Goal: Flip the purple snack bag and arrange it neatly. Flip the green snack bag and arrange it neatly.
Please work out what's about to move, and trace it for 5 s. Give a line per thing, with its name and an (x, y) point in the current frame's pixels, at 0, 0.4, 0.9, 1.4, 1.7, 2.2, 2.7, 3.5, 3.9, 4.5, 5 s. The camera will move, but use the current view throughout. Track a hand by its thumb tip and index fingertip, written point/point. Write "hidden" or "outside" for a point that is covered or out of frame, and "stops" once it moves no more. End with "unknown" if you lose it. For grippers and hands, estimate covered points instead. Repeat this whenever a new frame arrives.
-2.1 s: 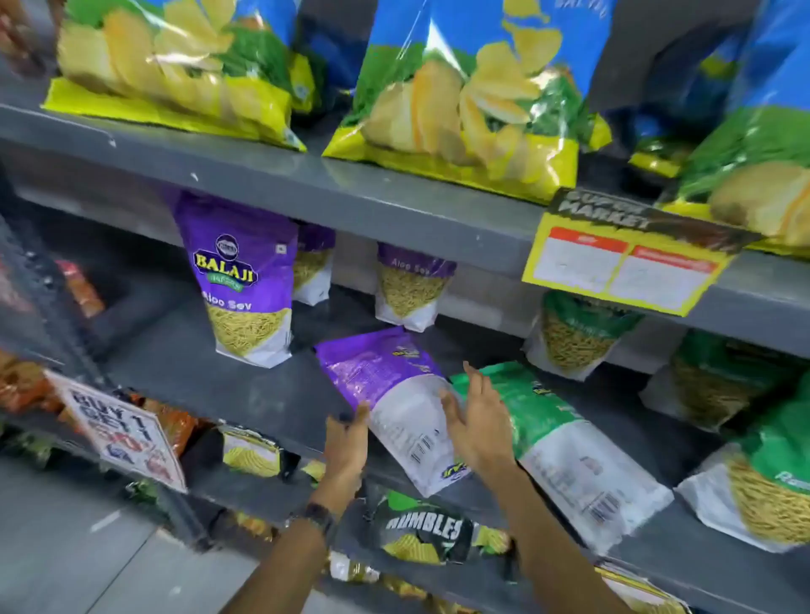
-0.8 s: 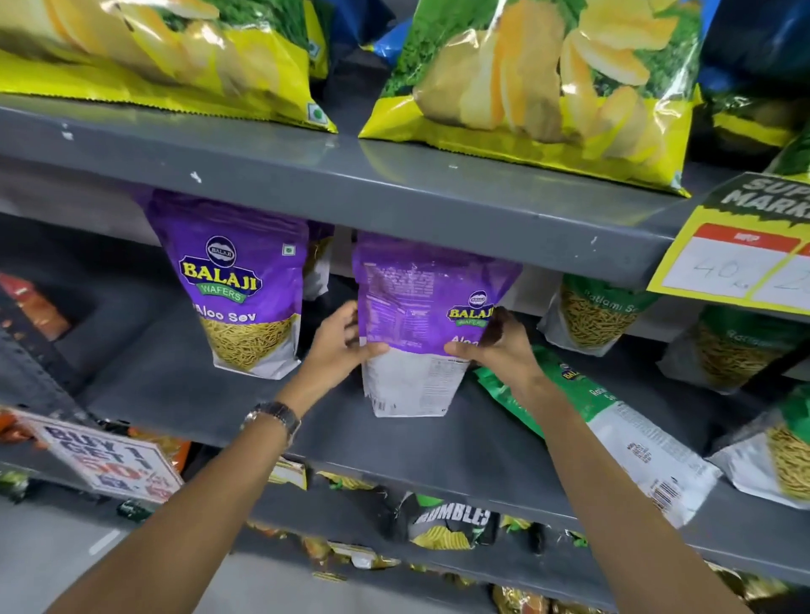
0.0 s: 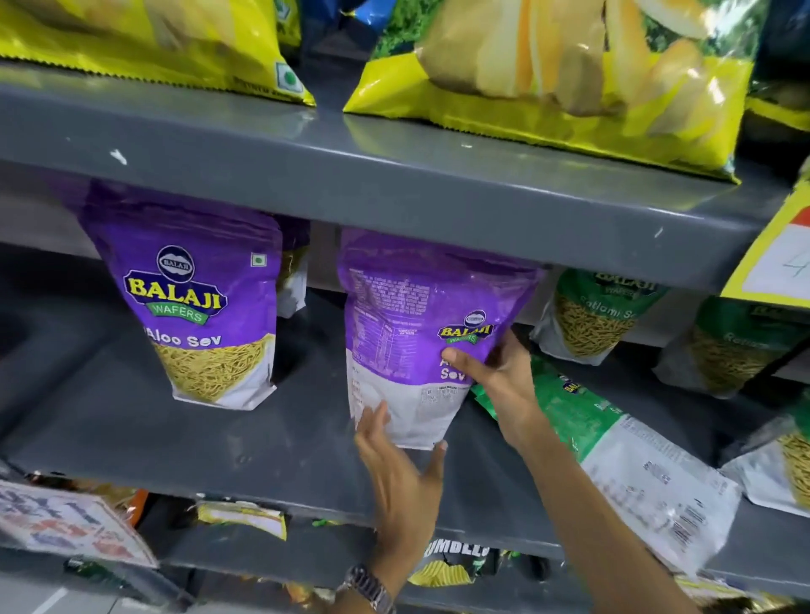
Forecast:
purple Aloo Sev snack bag: (418, 335) (430, 343) (410, 337) (410, 331) (412, 331) (398, 337) stops
green Ratlami Sev snack bag: (614, 453) (614, 453) (614, 453) (614, 453) (614, 453) (609, 451) (676, 397) (698, 388) (732, 418) (685, 391) (705, 394)
left hand: (446, 439)/(386, 399) (451, 421)/(370, 370) (379, 416)/(359, 350) (381, 412)/(350, 353) (383, 406)/(329, 354) (601, 441)/(577, 440) (640, 408)/(621, 376) (676, 504)/(634, 445) (738, 500)/(649, 415) (625, 429)/(603, 391) (668, 444)/(607, 391)
right hand: (444, 356)/(462, 323) (410, 395)/(438, 370) (441, 366)/(444, 325) (419, 373)/(438, 352) (443, 378)/(466, 346) (612, 424)/(613, 418) (683, 413)/(686, 391) (691, 424)/(701, 392) (718, 465)/(722, 434) (697, 440)/(702, 382) (683, 439)/(708, 406)

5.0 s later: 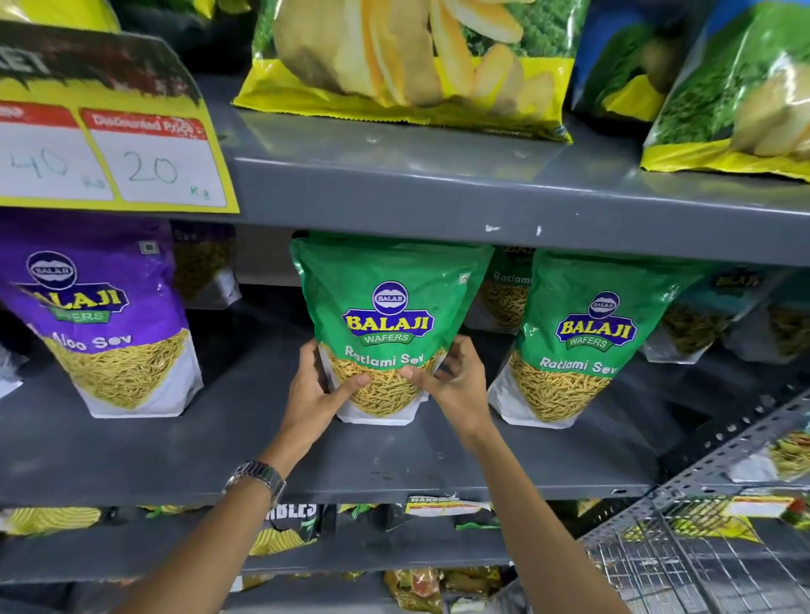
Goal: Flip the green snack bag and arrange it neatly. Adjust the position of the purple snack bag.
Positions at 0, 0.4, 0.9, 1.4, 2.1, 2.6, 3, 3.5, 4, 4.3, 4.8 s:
purple Aloo Sev snack bag: (91, 314) (91, 314) (91, 314) (91, 314) (91, 314) (91, 314) (91, 314) (91, 314) (91, 314) (105, 308) (58, 347)
green Ratlami Sev snack bag: (385, 327) (384, 328) (384, 328) (384, 328) (384, 328) (388, 329) (403, 368) (410, 372) (434, 381) stops
green Ratlami Sev snack bag: (585, 337) (585, 337) (580, 340) (612, 381) stops
left hand: (371, 379)/(338, 339) (378, 426)/(340, 395) (526, 364)/(516, 355) (538, 410)/(524, 404) (403, 432)/(379, 407) (342, 374)/(348, 365) (346, 421)/(346, 404) (347, 431)/(345, 401) (34, 398)/(15, 377) (70, 348)/(87, 344) (35, 401)/(51, 397)
right hand: (402, 373)/(429, 340) (471, 366)/(500, 344) (611, 365)/(599, 360) (640, 412)/(628, 403) (492, 461)/(504, 446) (433, 374)/(422, 375) (447, 414)/(437, 414) (452, 420)/(448, 406) (211, 376)/(209, 370) (174, 339)/(170, 339) (131, 391)/(132, 396)

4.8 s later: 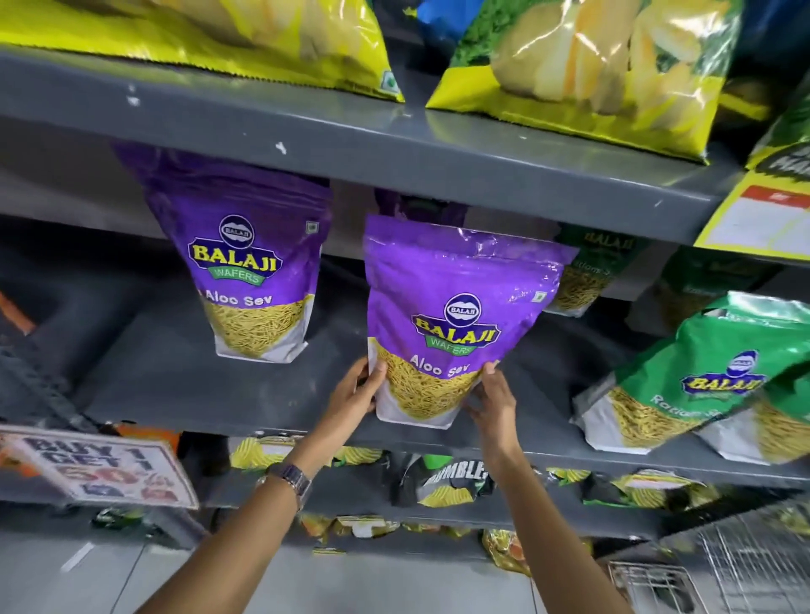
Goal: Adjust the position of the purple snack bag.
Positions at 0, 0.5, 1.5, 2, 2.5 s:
purple Aloo Sev snack bag: (240, 258) (240, 258) (264, 277) (254, 304) (248, 307)
left hand: (384, 363)/(392, 361) (389, 373)/(395, 361) (192, 316)/(207, 317) (174, 353)/(185, 347) (167, 366)/(167, 352)
right hand: (480, 364)/(466, 367) (489, 373)/(481, 368) (305, 308)/(290, 307) (297, 340)/(282, 343) (295, 350)/(281, 343)

